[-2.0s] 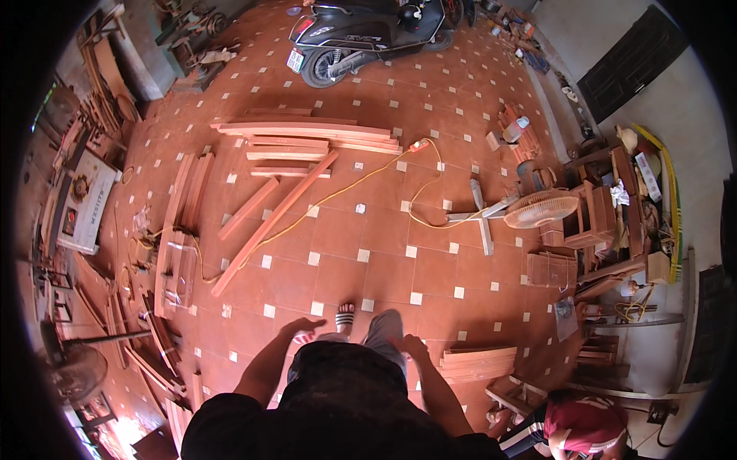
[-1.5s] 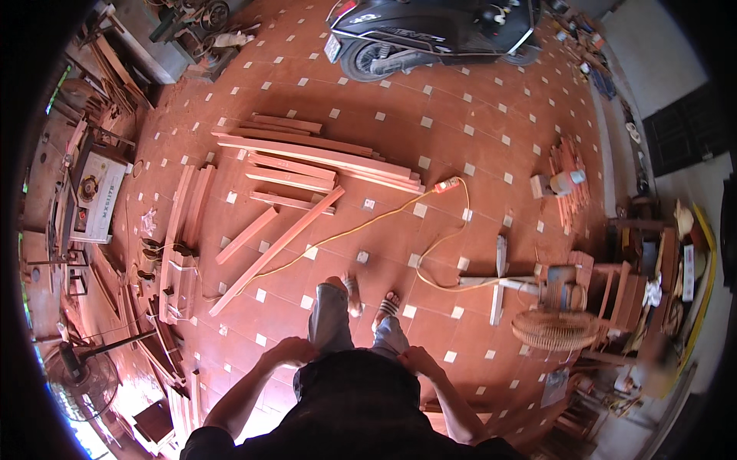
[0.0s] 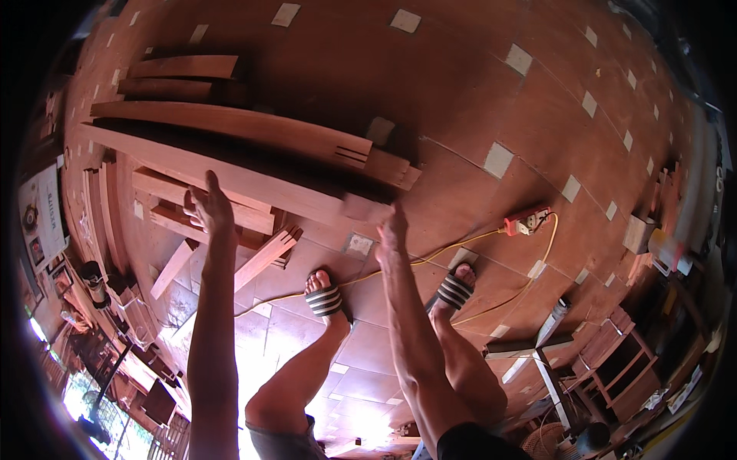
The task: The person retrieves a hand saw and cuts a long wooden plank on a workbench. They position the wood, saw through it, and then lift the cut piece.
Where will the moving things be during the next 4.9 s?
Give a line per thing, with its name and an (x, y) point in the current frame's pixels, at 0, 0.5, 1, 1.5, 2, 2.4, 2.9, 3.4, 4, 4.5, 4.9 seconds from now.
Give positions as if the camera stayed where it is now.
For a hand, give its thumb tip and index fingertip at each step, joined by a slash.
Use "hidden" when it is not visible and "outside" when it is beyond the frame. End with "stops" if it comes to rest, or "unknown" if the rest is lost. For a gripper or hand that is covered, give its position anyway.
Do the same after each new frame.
wooden beam with tenon end: (230, 175) (134, 175) (134, 175) hidden hidden hidden hidden hidden hidden hidden hidden
long wooden beam with slotted end: (233, 121) (199, 119) (188, 110) (104, 170) stops
long reddish beam with slotted end: (245, 273) (245, 273) (245, 273) (228, 285) (263, 319) (225, 275) (188, 220) (100, 212) stops
left hand: (209, 174)/(190, 190) (329, 278)/(308, 251) (342, 307)/(316, 263) (232, 295)/(240, 285) (236, 335)/(256, 308) (238, 296)/(270, 273) (188, 255)/(195, 244) (319, 441)/(318, 437) outside outside outside
right hand: (391, 199)/(386, 201) (429, 169)/(425, 173) (357, 137)/(362, 147) (286, 250)/(276, 237) (403, 353)/(396, 314) (474, 332)/(482, 310) (268, 297)/(285, 282) (300, 335)/(310, 330) (462, 397)/(471, 399) (206, 441)/(206, 435) (187, 419)/(186, 420)

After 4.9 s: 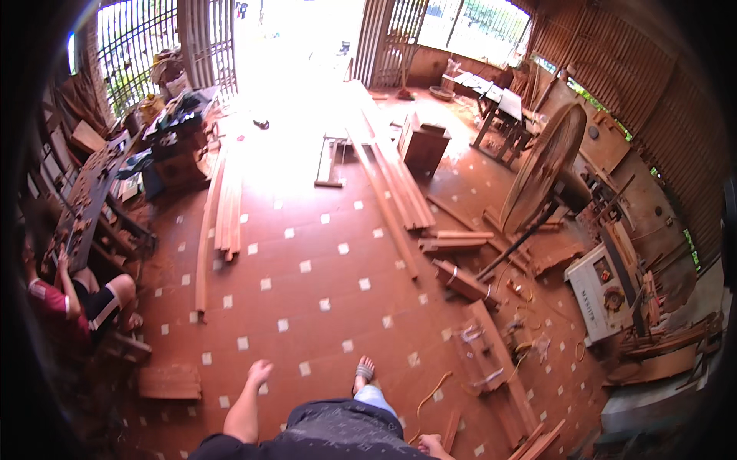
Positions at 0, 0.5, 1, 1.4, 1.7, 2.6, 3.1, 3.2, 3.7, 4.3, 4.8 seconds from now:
left hand: (273, 368)/(270, 365) (272, 346)/(269, 350) (269, 176)/(265, 181) (252, 177)/(247, 186) (252, 140)/(251, 145) (346, 79)/(344, 78) (363, 71)/(363, 72) (365, 70)/(364, 71) (370, 66)/(373, 68) (383, 70)/(385, 72) (367, 111)/(370, 114)
right hand: (419, 438)/(420, 441) (396, 252)/(397, 253) (356, 211)/(357, 213) (334, 142)/(335, 145) (321, 122)/(323, 127) (331, 99)/(331, 106) (340, 69)/(338, 70) (341, 68)/(339, 69) (348, 65)/(346, 66) (359, 66)/(358, 67) (344, 116)/(342, 117)

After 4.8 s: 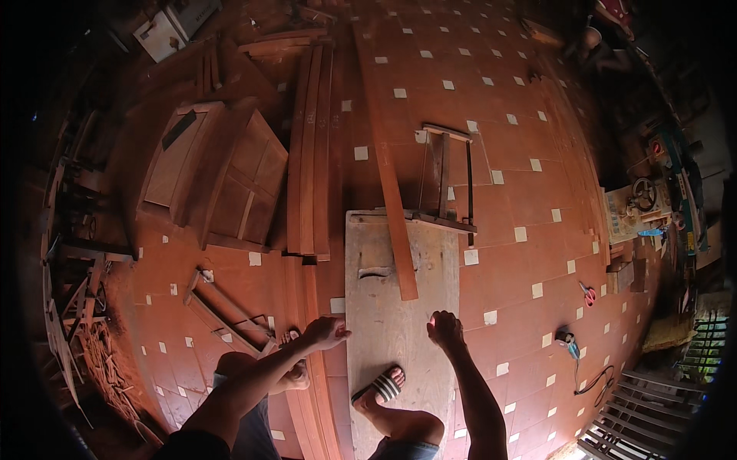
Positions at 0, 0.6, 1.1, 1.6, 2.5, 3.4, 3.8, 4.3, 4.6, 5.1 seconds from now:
long thin wooden plank: (382, 155) (372, 153) (378, 168) (403, 216) (408, 266) (413, 288) (411, 281) (424, 362) (419, 358) (413, 362)
wooden frame saw: (443, 177) (436, 174) (459, 183) (489, 192) (495, 203) (508, 224) (509, 235) (516, 243) (512, 222) (506, 224)
left hand: (349, 336)/(338, 332) (410, 275)/(387, 263) (413, 271)/(389, 249) (445, 329)/(430, 324) (427, 255)/(406, 240) (412, 272)/(437, 267) (415, 282)/(433, 284) (433, 338)/(448, 336) stops
right hand: (426, 325)/(432, 321) (448, 223)/(451, 215) (459, 235)/(463, 231) (480, 229)/(486, 233) (482, 245)/(486, 247) (496, 261)/(495, 267) (505, 274)/(504, 281) (507, 280)/(510, 277) (508, 262)/(518, 262) (505, 269)/(515, 269)

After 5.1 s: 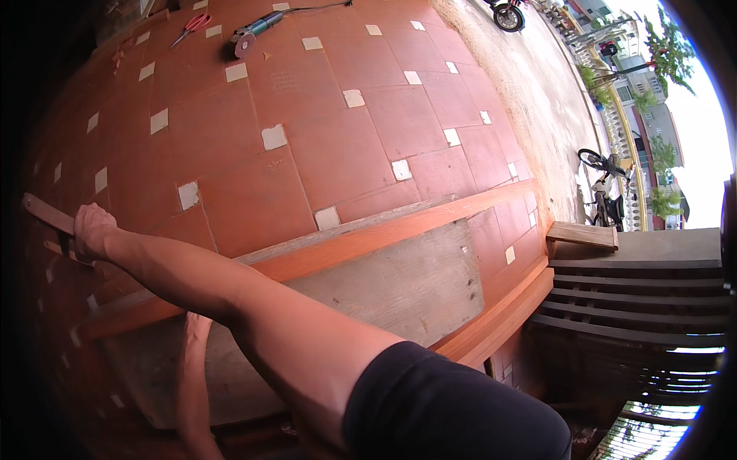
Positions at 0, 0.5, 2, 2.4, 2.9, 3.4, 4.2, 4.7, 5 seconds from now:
long thin wooden plank: (317, 255) (217, 279) (231, 275) (316, 260) (315, 256) (342, 247) (273, 267) (188, 288) (180, 291)
wooden frame saw: (64, 239) (56, 231) (54, 248) (45, 244) (44, 255) (48, 282) (40, 294) (42, 286) (53, 287)
left hand: (226, 309)/(214, 284) (258, 292)/(241, 267) (232, 293)/(217, 245) (175, 312)/(166, 270) (195, 306)/(180, 274) (194, 295)/(186, 267) (185, 308)/(173, 271) (121, 313)/(100, 292) (127, 311)/(108, 292)
right hand: (88, 237)/(96, 205) (81, 212)/(91, 212) (80, 235)/(87, 221) (74, 244)/(67, 214) (67, 249)/(71, 226) (79, 278)/(78, 245) (68, 296)/(69, 278) (59, 289)/(72, 281) (76, 301)/(89, 306)

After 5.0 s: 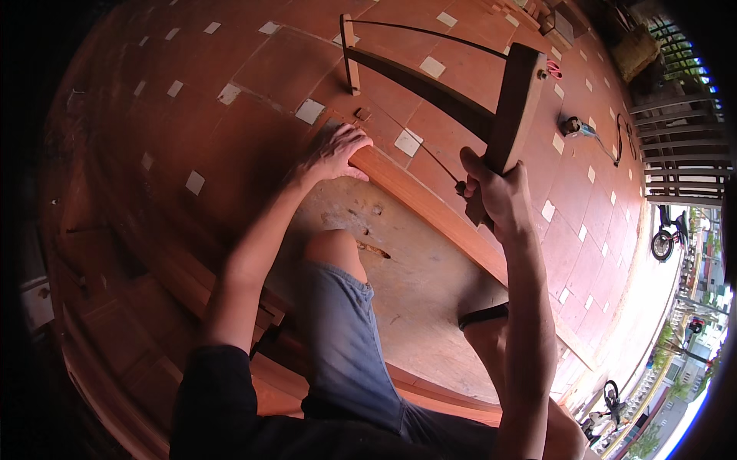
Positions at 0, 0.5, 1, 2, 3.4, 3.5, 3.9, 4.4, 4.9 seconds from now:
long thin wooden plank: (466, 237) (431, 210) (425, 209) (424, 213) (423, 214) (423, 213) (416, 205) (422, 213) (419, 212)
wooden frame saw: (424, 89) (433, 145) (426, 151) (426, 155) (436, 175) (433, 171) (413, 128) (433, 166) (447, 198)
left hand: (363, 178)/(368, 145) (362, 178)/(367, 149) (362, 178)/(366, 148) (363, 176)/(367, 145) (363, 178)/(366, 149) (364, 177)/(366, 149) (362, 124)/(348, 117) (357, 124)/(350, 125) (354, 125)/(347, 127)
right hand: (464, 154)/(474, 180) (433, 252)/(436, 272) (424, 262)/(430, 283) (421, 265)/(428, 285) (434, 308)/(437, 322) (430, 292)/(434, 309) (412, 215)/(413, 230) (430, 286)/(432, 303) (442, 342)/(441, 353)

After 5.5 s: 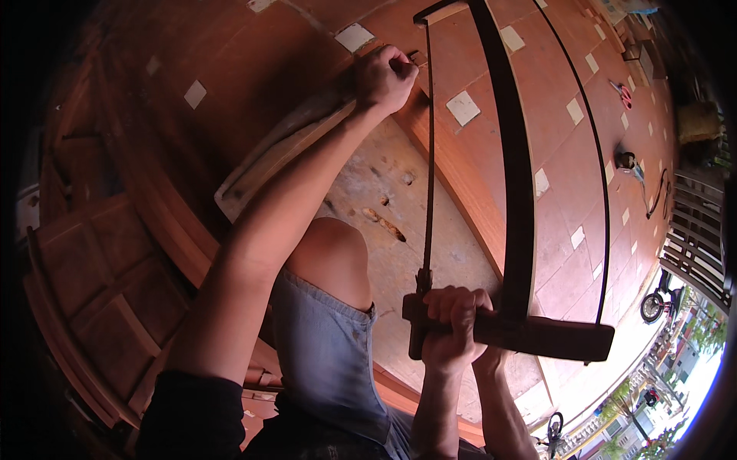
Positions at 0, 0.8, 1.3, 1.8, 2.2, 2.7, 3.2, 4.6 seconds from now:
wooden frame saw: (516, 144) (515, 199) (537, 105) (524, 122) (511, 126) (509, 141) (514, 198) (513, 163)
left hand: (410, 64)/(402, 64) (410, 64)/(401, 63) (424, 80)/(408, 51) (406, 62)/(384, 51) (405, 62)/(390, 61) (413, 65)/(396, 69) stops
right hand: (468, 298)/(457, 313) (450, 384)/(440, 388) (486, 245)/(480, 271) (477, 274)/(470, 298) (467, 272)/(461, 297) (462, 293)/(454, 309) (449, 383)/(439, 391) (460, 314)/(450, 331)

